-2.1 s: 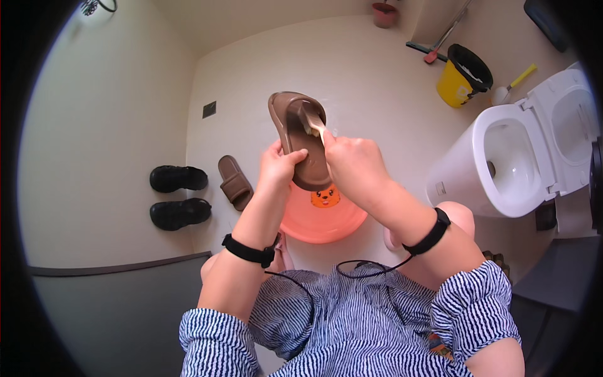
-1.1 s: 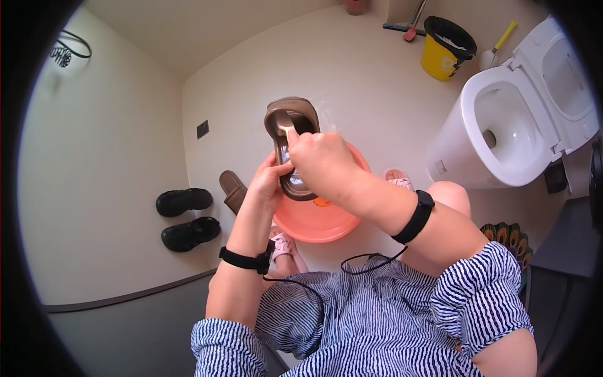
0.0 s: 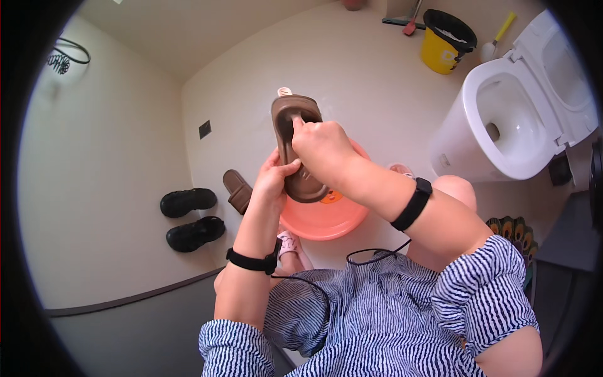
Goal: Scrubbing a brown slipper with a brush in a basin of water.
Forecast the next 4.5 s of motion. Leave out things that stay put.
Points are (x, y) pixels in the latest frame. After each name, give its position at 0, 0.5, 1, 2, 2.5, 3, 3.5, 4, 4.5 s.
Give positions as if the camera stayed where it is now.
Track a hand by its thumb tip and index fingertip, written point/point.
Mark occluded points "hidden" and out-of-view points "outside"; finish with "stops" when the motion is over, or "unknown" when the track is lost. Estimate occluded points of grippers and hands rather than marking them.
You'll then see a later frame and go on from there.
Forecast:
brown slipper: (298, 148) (271, 152) (305, 191) (325, 188) (316, 188) (302, 199) (282, 162) (279, 150) (276, 144)
cream long-handled scrub brush: (296, 118) (314, 144) (336, 80) (342, 86) (325, 93) (330, 83) (309, 76) (294, 94) (294, 115)
left hand: (298, 161)/(295, 143) (270, 162)/(269, 153) (301, 195)/(304, 191) (327, 210)/(323, 171) (315, 210)/(314, 172) (293, 184)/(295, 165) (279, 161)/(271, 130) (269, 161)/(240, 128) (274, 150)/(234, 118)
right hand: (311, 156)/(309, 145) (338, 159)/(342, 158) (353, 91)/(342, 89) (348, 99)/(342, 87) (337, 97)/(328, 86) (346, 113)/(347, 115) (324, 106)/(320, 109) (311, 106)/(303, 106) (336, 121)/(308, 106)

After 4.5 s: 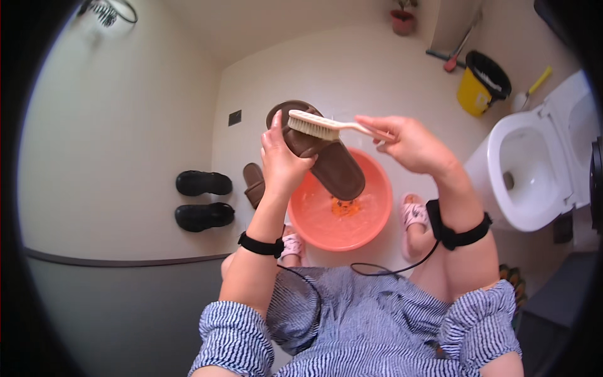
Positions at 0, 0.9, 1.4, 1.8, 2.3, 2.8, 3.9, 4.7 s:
brown slipper: (316, 151) (318, 136) (317, 138) (323, 137) (329, 137) (321, 126) (317, 138) (319, 135)
cream long-handled scrub brush: (341, 127) (328, 125) (319, 134) (331, 118) (363, 106) (368, 125) (326, 122) (346, 110)
left hand: (312, 156)/(280, 115) (317, 152)/(292, 122) (308, 152)/(287, 121) (305, 153)/(287, 122) (315, 151)/(292, 120) (325, 133)/(312, 135) (305, 125)/(312, 122) (303, 128)/(308, 125)
right hand: (380, 143)/(356, 122) (336, 134)/(323, 110) (331, 146)/(315, 120) (341, 128)/(329, 103) (351, 113)/(361, 80) (344, 134)/(353, 106) (338, 132)/(321, 109) (353, 118)/(342, 97)

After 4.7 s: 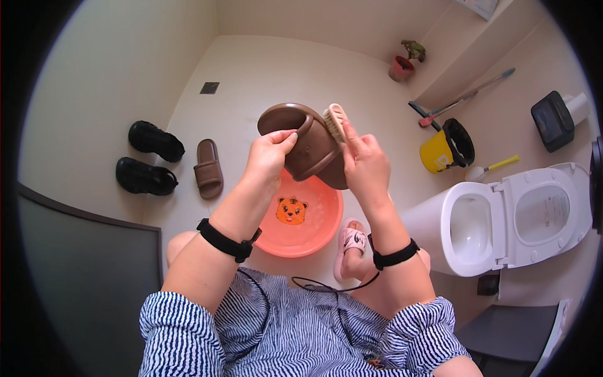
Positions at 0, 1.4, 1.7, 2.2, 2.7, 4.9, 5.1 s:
brown slipper: (306, 147) (311, 142) (315, 149) (315, 138) (310, 131) (278, 195) (278, 207)
cream long-handled scrub brush: (341, 135) (344, 146) (351, 144) (318, 136) (335, 132) (404, 125) (404, 125)
left hand: (295, 134)/(299, 133) (305, 146)/(300, 126) (300, 158)/(297, 143) (293, 138)/(292, 142) (286, 131)/(284, 138) (260, 198)/(259, 195) (260, 216)/(245, 199)
right hand: (345, 145)/(343, 123) (325, 148)/(338, 125) (332, 146)/(337, 134) (321, 159)/(310, 137) (341, 149)/(335, 124) (405, 136)/(404, 114) (405, 141)/(403, 121)

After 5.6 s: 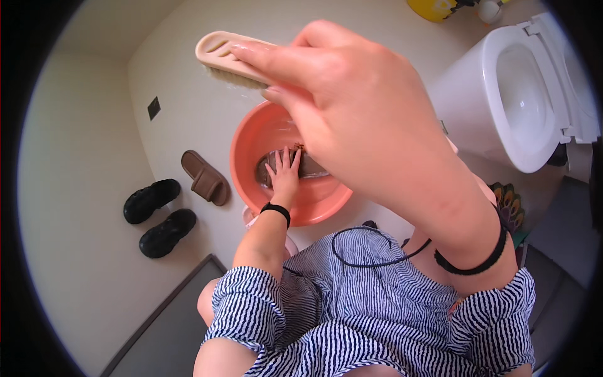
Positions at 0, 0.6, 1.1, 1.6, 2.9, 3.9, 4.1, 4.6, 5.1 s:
brown slipper: (297, 165) (303, 169) (292, 168) (263, 150) (295, 165) (282, 154) (279, 150) (274, 153) (271, 151)
cream long-handled scrub brush: (250, 64) (281, 81) (287, 53) (279, 48) (273, 97) (270, 92) (271, 89) (252, 111) (252, 104)
left hand: (293, 175)/(295, 151) (301, 179)/(305, 150) (273, 161)/(277, 143) (249, 158)/(256, 132) (307, 157)/(266, 95) (269, 123)/(259, 105) (268, 124)/(257, 104) (262, 129)/(250, 107) (246, 128)/(234, 104)
right hand: (297, 92)/(254, 62) (320, 103)/(282, 74) (328, 82)/(296, 66) (304, 76)/(273, 45) (290, 148)/(273, 54) (290, 106)/(263, 81) (291, 110)/(262, 81) (281, 128)/(242, 101) (281, 117)/(249, 85)

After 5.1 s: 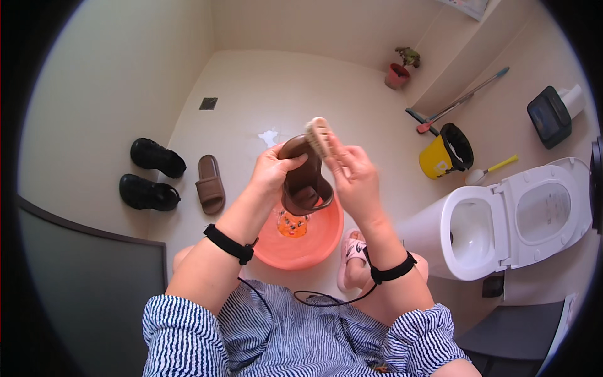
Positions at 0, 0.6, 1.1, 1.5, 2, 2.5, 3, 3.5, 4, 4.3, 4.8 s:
brown slipper: (305, 176) (307, 170) (311, 177) (308, 176) (308, 175) (307, 176) (305, 176) (306, 185) (312, 183) (322, 162) (301, 163)
cream long-handled scrub brush: (325, 145) (335, 148) (327, 146) (318, 147) (319, 147) (322, 153) (333, 151) (333, 163) (343, 165) (356, 156) (351, 169)
left hand: (306, 155)/(305, 141) (294, 143)/(294, 133) (300, 151)/(301, 135) (299, 150)/(299, 134) (288, 132)/(295, 133) (279, 132)/(288, 133) (274, 131)/(283, 134) (265, 128)/(280, 135) (286, 133)/(282, 133) (319, 167)/(292, 144) (301, 172)/(298, 143)
right hand: (331, 159)/(331, 137) (339, 154)/(341, 133) (329, 159)/(329, 137) (325, 162)/(323, 140) (322, 164)/(320, 142) (325, 168)/(321, 149) (338, 164)/(336, 145) (329, 174)/(343, 145) (338, 173)/(345, 144) (348, 157)/(355, 138) (352, 172)/(338, 150)

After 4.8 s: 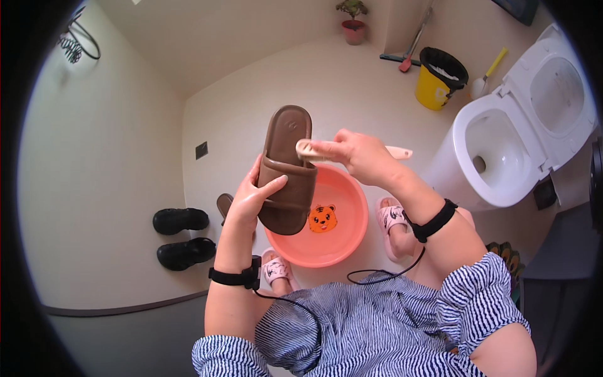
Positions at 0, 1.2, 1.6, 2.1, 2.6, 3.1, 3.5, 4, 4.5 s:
brown slipper: (287, 170) (309, 184) (309, 188) (311, 190) (313, 202) (315, 222) (317, 217) (314, 226) (311, 227)
cream long-handled scrub brush: (339, 151) (364, 131) (359, 136) (361, 139) (358, 115) (369, 114) (362, 105) (344, 117) (357, 121)
left hand: (289, 178)/(279, 152) (302, 194)/(292, 161) (303, 198)/(295, 164) (306, 200)/(298, 166) (310, 203)/(306, 185) (318, 224)/(308, 209) (334, 232)/(318, 200) (332, 234)/(310, 211) (322, 231)/(312, 220)
right hand: (341, 153)/(317, 139) (354, 138)/(332, 128) (350, 145)/(325, 133) (347, 146)/(328, 138) (356, 117)/(340, 100) (365, 113)/(351, 92) (376, 118)/(351, 90) (367, 132)/(336, 105) (365, 133)/(338, 107)

